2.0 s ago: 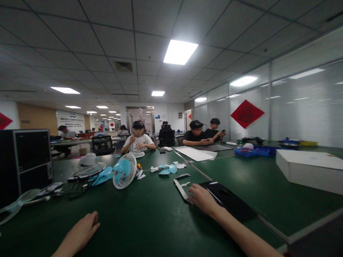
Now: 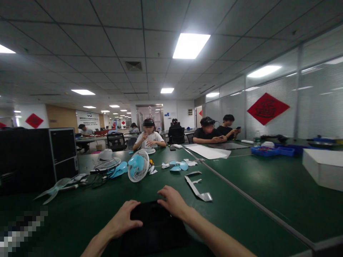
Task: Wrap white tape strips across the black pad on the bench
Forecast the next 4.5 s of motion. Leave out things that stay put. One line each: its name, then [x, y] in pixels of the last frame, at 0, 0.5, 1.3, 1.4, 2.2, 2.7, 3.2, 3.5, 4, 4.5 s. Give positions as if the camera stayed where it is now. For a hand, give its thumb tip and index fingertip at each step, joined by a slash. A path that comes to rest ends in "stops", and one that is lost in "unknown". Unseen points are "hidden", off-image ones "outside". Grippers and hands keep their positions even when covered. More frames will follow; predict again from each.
black pad: [154, 225] [155, 224] [154, 221] [155, 221] [156, 217] stops
white tape strips: [193, 188] [193, 187] [202, 163] [204, 165] [156, 206] [153, 218] stops
left hand: [141, 224]/[141, 203] [141, 220]/[140, 202] [142, 219]/[140, 201] [142, 218]/[140, 201] [139, 206]/[138, 217] [139, 221]/[131, 228] [139, 225]/[129, 230] [139, 225]/[129, 230] [135, 227]/[132, 224] [144, 224]/[153, 226]
right hand: [160, 201]/[158, 195] [199, 200]/[199, 193] [218, 178]/[215, 178] [216, 176]/[214, 174] [182, 208]/[181, 209] [179, 215]/[177, 214] [177, 216]/[175, 214] [177, 216]/[175, 214] [178, 218]/[176, 213] [178, 213]/[176, 210]

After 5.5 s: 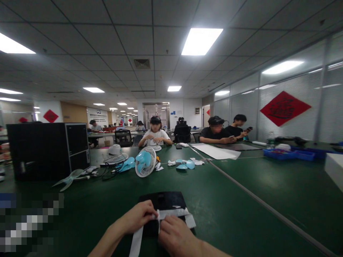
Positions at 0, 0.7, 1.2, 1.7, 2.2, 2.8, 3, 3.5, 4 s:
left hand: [155, 216]/[159, 220] [157, 218]/[159, 220] [158, 217]/[158, 220] [159, 215]/[158, 220] [159, 219]/[159, 216] [159, 217]/[160, 216] [159, 215]/[159, 220] [144, 217]/[144, 216] [142, 216]/[137, 213]
right hand: [158, 239]/[161, 238] [163, 233]/[162, 234] [162, 230]/[161, 232] [159, 242]/[162, 242] [160, 245]/[162, 244] [161, 246]/[163, 245] [161, 248]/[163, 247] [186, 214]/[181, 217] [186, 213]/[180, 215]

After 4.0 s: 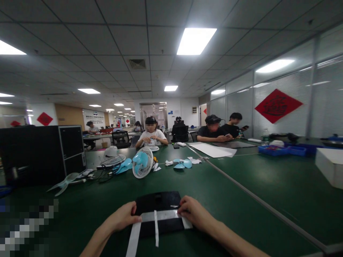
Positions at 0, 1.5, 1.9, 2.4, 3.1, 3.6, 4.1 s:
black pad: [160, 213] [196, 187] [237, 195] [243, 198] stops
white tape strips: [157, 216] [189, 180] [234, 190] [233, 192] [234, 191] [207, 160] [204, 177]
left hand: [140, 218]/[134, 215] [123, 205]/[123, 206] stops
right hand: [184, 212]/[177, 215] [197, 175]/[196, 177] [242, 183]/[243, 189] [252, 193]/[260, 202] [256, 198]/[252, 194] [227, 158]/[226, 154] [206, 184]/[202, 185]

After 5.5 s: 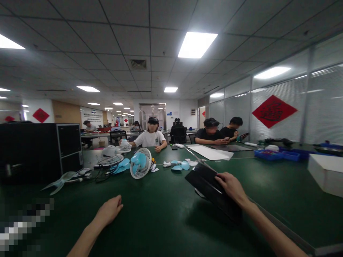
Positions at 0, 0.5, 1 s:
black pad: [214, 191] [159, 218] [157, 220]
left hand: [121, 206]/[120, 207] [137, 204]/[136, 194] [145, 216]/[143, 199]
right hand: [216, 177]/[215, 177] [158, 202]/[157, 201] [159, 205]/[157, 199]

